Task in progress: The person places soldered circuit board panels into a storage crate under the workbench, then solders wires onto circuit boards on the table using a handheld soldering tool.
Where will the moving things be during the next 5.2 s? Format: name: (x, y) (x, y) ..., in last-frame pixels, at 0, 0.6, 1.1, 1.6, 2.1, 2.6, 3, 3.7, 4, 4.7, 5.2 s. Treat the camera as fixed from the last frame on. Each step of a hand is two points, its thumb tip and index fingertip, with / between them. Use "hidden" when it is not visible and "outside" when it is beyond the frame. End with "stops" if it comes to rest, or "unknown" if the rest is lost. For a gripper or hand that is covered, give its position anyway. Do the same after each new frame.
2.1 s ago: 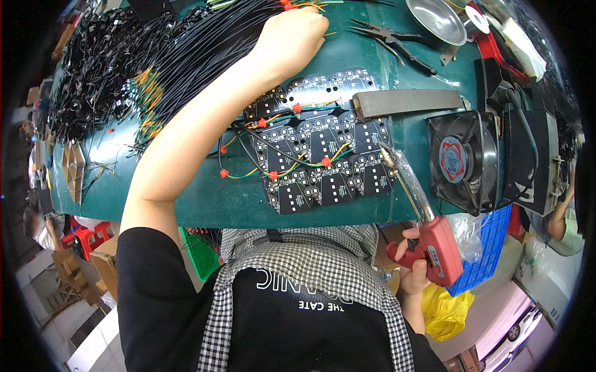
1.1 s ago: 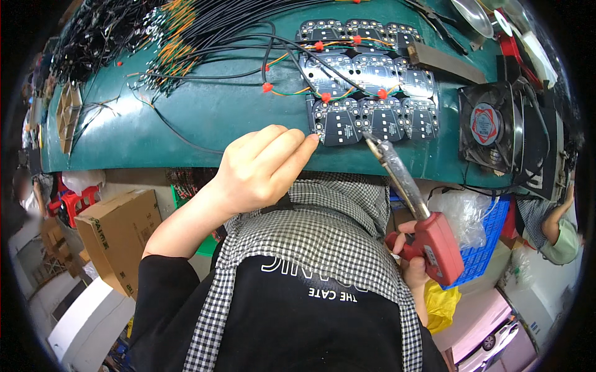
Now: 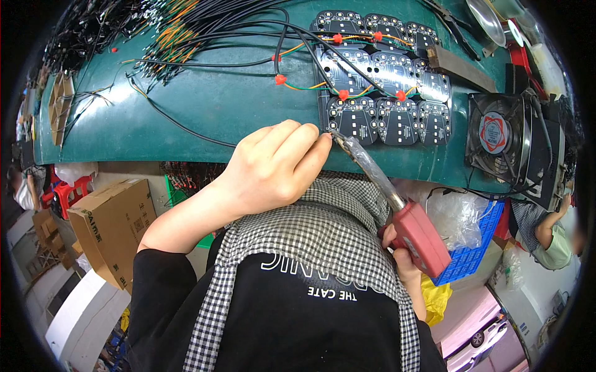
red soldering gun: (408, 218) (414, 223) (407, 219) (418, 225) (444, 214) (448, 224) (435, 227) (416, 224) (420, 225) (415, 229) (436, 227)
black cable with red connector: hidden hidden hidden hidden hidden outside (276, 89) (272, 92) stops
left hand: (305, 157)/(322, 137) (312, 154)/(321, 141) (312, 153)/(321, 141) (311, 153)/(320, 140) outside outside (330, 156)/(355, 132) (331, 150)/(350, 134) (330, 148)/(348, 133) (336, 154)/(345, 143) (338, 151)/(352, 142)
right hand: (379, 254)/(397, 211) (391, 260)/(400, 215) (377, 256)/(393, 216) (395, 261)/(402, 213) (429, 254)/(426, 205) (435, 259)/(429, 212) (422, 264)/(412, 218) (385, 256)/(403, 218) (392, 260)/(408, 216) (386, 262)/(401, 222) (421, 263)/(413, 217)

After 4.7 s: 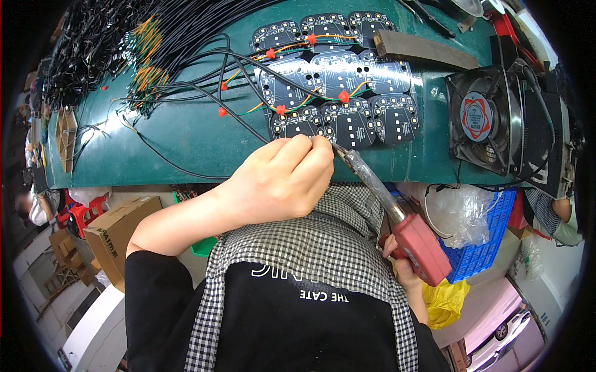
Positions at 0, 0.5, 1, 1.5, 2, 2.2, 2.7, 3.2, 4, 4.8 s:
red soldering gun: (410, 230) (427, 226) (434, 216) (436, 217) (436, 221) (446, 223) (443, 225) (445, 223) (434, 229) (446, 227)
black cable with red connector: hidden hidden hidden hidden (240, 9) (243, 25) (254, 86) (256, 90) (260, 94) (260, 93)
black cable with red connector: hidden hidden (234, 19) (259, 13) stops
left hand: (309, 164)/(315, 152) (311, 160)/(320, 150) outside outside outside (363, 9)/outside (356, 137)/(351, 134) (340, 143)/(353, 131) (348, 155)/(361, 140) (349, 153)/(362, 141)
right hand: (381, 265)/(396, 223) (409, 266)/(405, 217) (421, 255)/(415, 210) (420, 255)/(416, 210) (420, 264)/(420, 213) (428, 263)/(429, 214) (428, 262)/(429, 212) (427, 266)/(422, 216) (418, 266)/(414, 222) (430, 265)/(431, 213)

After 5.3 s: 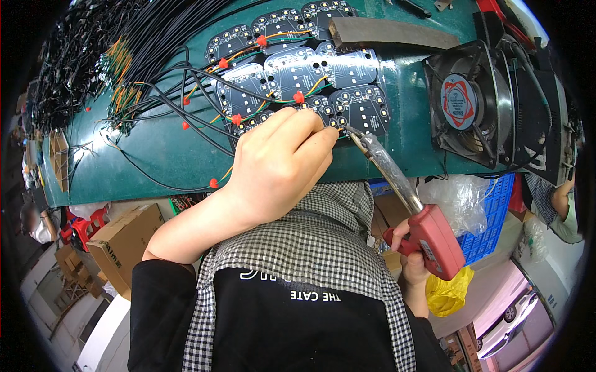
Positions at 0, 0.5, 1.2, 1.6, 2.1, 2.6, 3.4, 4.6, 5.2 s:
red soldering gun: (426, 221) (421, 222) (451, 207) (452, 159) (456, 152) (454, 154) (460, 165) (464, 162) (458, 164)
black circuit board panel: (295, 76) (295, 76) (295, 76) (295, 76) (295, 76) (294, 70) (292, 58) hidden hidden
black cable with red connector: (172, 187) (172, 187) (172, 187) (172, 187) (147, 131) (143, 134) hidden hidden hidden
black cable with red connector: (202, 132) (202, 132) (202, 132) (202, 132) (168, 123) (169, 117) hidden hidden hidden
black cable with red connector: (215, 106) (214, 107) (233, 139) (233, 139) (217, 138) (212, 128) (198, 96) hidden hidden
left hand: (318, 141)/(330, 132) (319, 142)/(331, 134) (260, 168)/(267, 85) (234, 158)/(241, 93) (217, 120)/(221, 107) (205, 106)/(210, 47) (205, 72)/(211, 27) unknown
right hand: (404, 262)/(407, 209) (392, 251)/(404, 218) (443, 251)/(435, 195) (465, 205)/(447, 132) (466, 193)/(450, 129) (466, 194)/(450, 135) (469, 205)/(455, 148) (474, 200)/(456, 140) (468, 208)/(449, 133)

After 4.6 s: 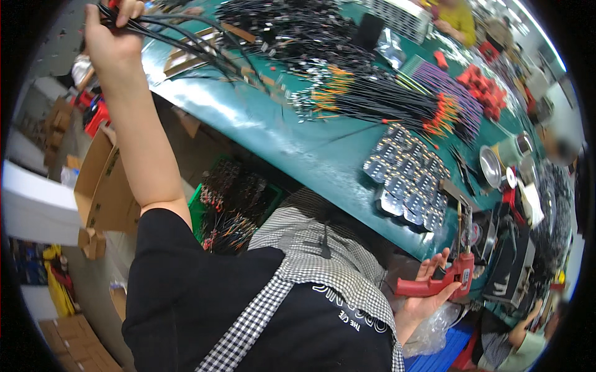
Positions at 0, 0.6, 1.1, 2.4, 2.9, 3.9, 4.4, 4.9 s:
red soldering gun: (459, 268) (460, 258) (455, 246) (453, 298) (451, 290) (463, 218) (434, 219) (425, 219)
black circuit board panel: (408, 171) (408, 171) (408, 171) (414, 174) (412, 186) stops
black cable with red connector: (337, 139) (337, 139) (337, 139) (337, 139) (337, 139) (327, 130) (315, 152) (316, 152)
left hand: (87, 17)/outside (113, 105)/(129, 103) (161, 221)/(159, 206) (378, 153)/(381, 129) (375, 187)/(380, 154) (394, 110)/(396, 107) (366, 162)/(379, 155) (369, 166)/(380, 157)
right hand: (460, 287)/(457, 258) (461, 278)/(459, 246) (459, 263)/(458, 236) (449, 318)/(446, 295) (449, 310)/(444, 286) (456, 235)/(447, 225) (422, 234)/(423, 221) (419, 225)/(407, 233)

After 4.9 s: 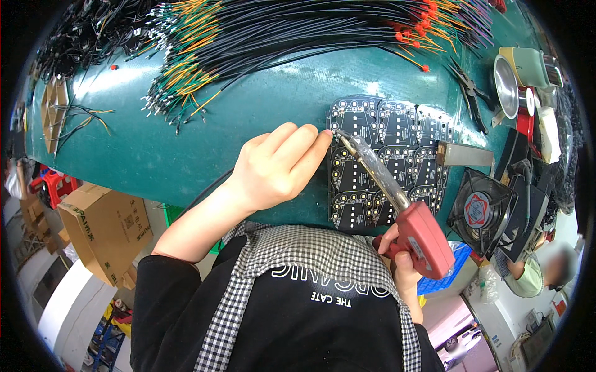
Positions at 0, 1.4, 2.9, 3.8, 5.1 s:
red soldering gun: (413, 219) (411, 222) (435, 228) (455, 236) (448, 232)
black cable with red connector: (214, 183) (215, 180) (234, 145) stops
black cable with red connector: (312, 54) (312, 54) (312, 54) (308, 42) (269, 87)
left hand: (308, 151)/(321, 132) (307, 154)/(322, 137) (285, 101)/(283, 86) (404, 64)/(402, 56) (356, 140)/(356, 131)
right hand: (399, 255)/(389, 230) (389, 260)/(398, 211) (420, 262)/(420, 219) (440, 263)/(450, 228) (432, 262)/(438, 221)

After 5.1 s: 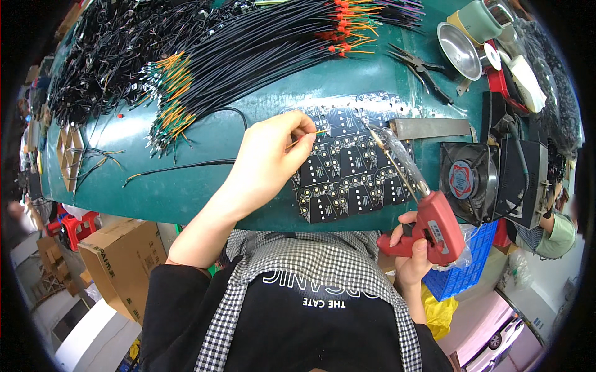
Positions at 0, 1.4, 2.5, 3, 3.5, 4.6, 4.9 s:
red soldering gun: (432, 209) (408, 205) (412, 198) (409, 198) (408, 200) (421, 193) (437, 194)
right hand: (420, 243)/(422, 203) (397, 240)/(388, 216) (401, 235)/(396, 202) (398, 235)/(393, 205) (397, 236)/(397, 200) (411, 230)/(406, 192) (430, 230)/(424, 191)

